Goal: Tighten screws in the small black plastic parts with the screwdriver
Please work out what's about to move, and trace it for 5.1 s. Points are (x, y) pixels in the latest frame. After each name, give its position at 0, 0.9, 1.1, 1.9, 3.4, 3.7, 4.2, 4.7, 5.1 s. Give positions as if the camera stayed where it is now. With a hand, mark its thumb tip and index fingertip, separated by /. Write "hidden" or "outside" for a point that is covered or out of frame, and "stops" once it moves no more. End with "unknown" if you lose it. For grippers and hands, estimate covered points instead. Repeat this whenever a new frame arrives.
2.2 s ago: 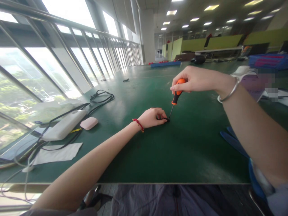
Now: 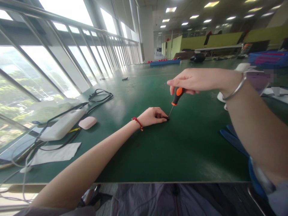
orange and black screwdriver: (177, 98) (174, 96) (175, 96) (176, 97) (167, 98) (173, 96) (172, 113) stops
right hand: (170, 91)/(172, 93) (169, 92)/(171, 93) (171, 93)/(170, 92) (170, 89)/(172, 92) (159, 92)/(165, 96) (169, 100)/(170, 99) (171, 117)/(169, 116) (169, 120)/(168, 118) (169, 120)/(168, 118)

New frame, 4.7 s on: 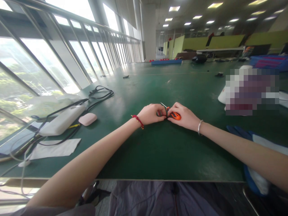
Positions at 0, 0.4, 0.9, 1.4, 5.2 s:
orange and black screwdriver: (172, 113) (172, 114) (174, 113) (175, 110) (174, 107)
left hand: (165, 118)/(165, 117) (165, 117)/(164, 117) (165, 116)/(164, 115) (165, 114)/(164, 114) (103, 99)/(100, 104)
right hand: (169, 119)/(169, 117) (169, 120)/(169, 117) (169, 117)/(169, 115) (171, 114)/(171, 113) (174, 110)/(172, 109)

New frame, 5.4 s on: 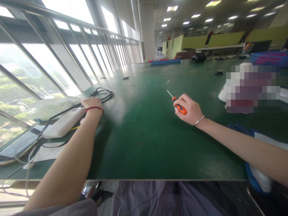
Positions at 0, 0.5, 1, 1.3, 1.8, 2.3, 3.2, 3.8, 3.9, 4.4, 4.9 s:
orange and black screwdriver: (178, 104) (179, 98) (176, 102) (175, 104) (184, 90) (175, 83) (174, 85) (173, 87) (174, 87) (173, 87) (174, 85)
small black plastic part: hidden (116, 102) (168, 120) (167, 120) (166, 117) (164, 107) stops
left hand: (104, 100)/(99, 107) (119, 103)/(115, 103) (170, 122)/(170, 122) (169, 123)/(170, 119) (169, 118)/(169, 118) (167, 109)/(167, 109) (166, 110)/(167, 109) (163, 110)/(166, 109) stops
right hand: (176, 108)/(174, 107) (177, 105)/(174, 105) (176, 104)/(175, 104) (174, 107)/(173, 105) (177, 79)/(184, 90) (169, 75)/(174, 83) (170, 80)/(173, 80) (171, 83)/(173, 86) (172, 84)/(172, 85) (172, 83)/(174, 83) (173, 83)/(172, 81)

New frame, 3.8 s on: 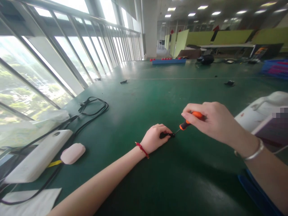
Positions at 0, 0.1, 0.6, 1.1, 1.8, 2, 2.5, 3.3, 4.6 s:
right hand: (186, 117)/(186, 119) (187, 118)/(186, 117) (186, 117)/(188, 115) (187, 117)/(186, 111) (187, 119)/(189, 117) stops

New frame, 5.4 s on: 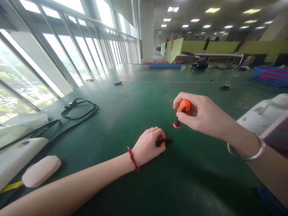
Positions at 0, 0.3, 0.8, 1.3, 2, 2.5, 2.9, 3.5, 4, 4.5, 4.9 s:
orange and black screwdriver: (180, 118) (188, 117) (188, 132) (198, 141) (194, 140) (193, 145) (191, 145) (192, 142) (191, 137) (190, 134) (167, 101)
small black plastic part: (164, 141) (162, 139) (161, 132) (162, 131) (157, 131) (155, 129) (154, 129) (155, 130) (154, 129) (155, 128) (154, 126)
left hand: (162, 144)/(164, 142) (161, 141)/(161, 140) (165, 144)/(162, 142) (159, 133)/(166, 126) (158, 131)/(158, 131) (156, 130)/(159, 129) (156, 130)/(159, 130) (157, 131)/(160, 131) (157, 130)/(160, 130) (158, 130)/(159, 130) (156, 128)/(158, 127)
right hand: (176, 113)/(178, 113) (181, 107)/(187, 114) (187, 137)/(187, 131) (194, 141)/(199, 141) (191, 142)/(192, 140) (189, 145)/(188, 144) (186, 144)/(186, 144) (188, 142)/(191, 131) (189, 140)/(192, 130) (185, 131)/(188, 130) (166, 103)/(166, 95)

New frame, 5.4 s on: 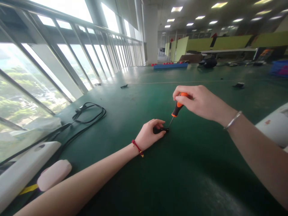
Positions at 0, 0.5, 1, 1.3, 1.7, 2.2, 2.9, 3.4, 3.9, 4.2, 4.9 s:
orange and black screwdriver: (178, 107) (179, 111) stops
right hand: (178, 98)/(179, 104) (177, 102)/(176, 103) (174, 99)/(181, 109) (175, 102)/(177, 107) (177, 103)/(180, 104) (176, 103)/(180, 107) (175, 104)/(179, 108) (174, 102)/(178, 106) (175, 106)/(172, 103) (175, 106)/(174, 104) (176, 106)/(177, 103)

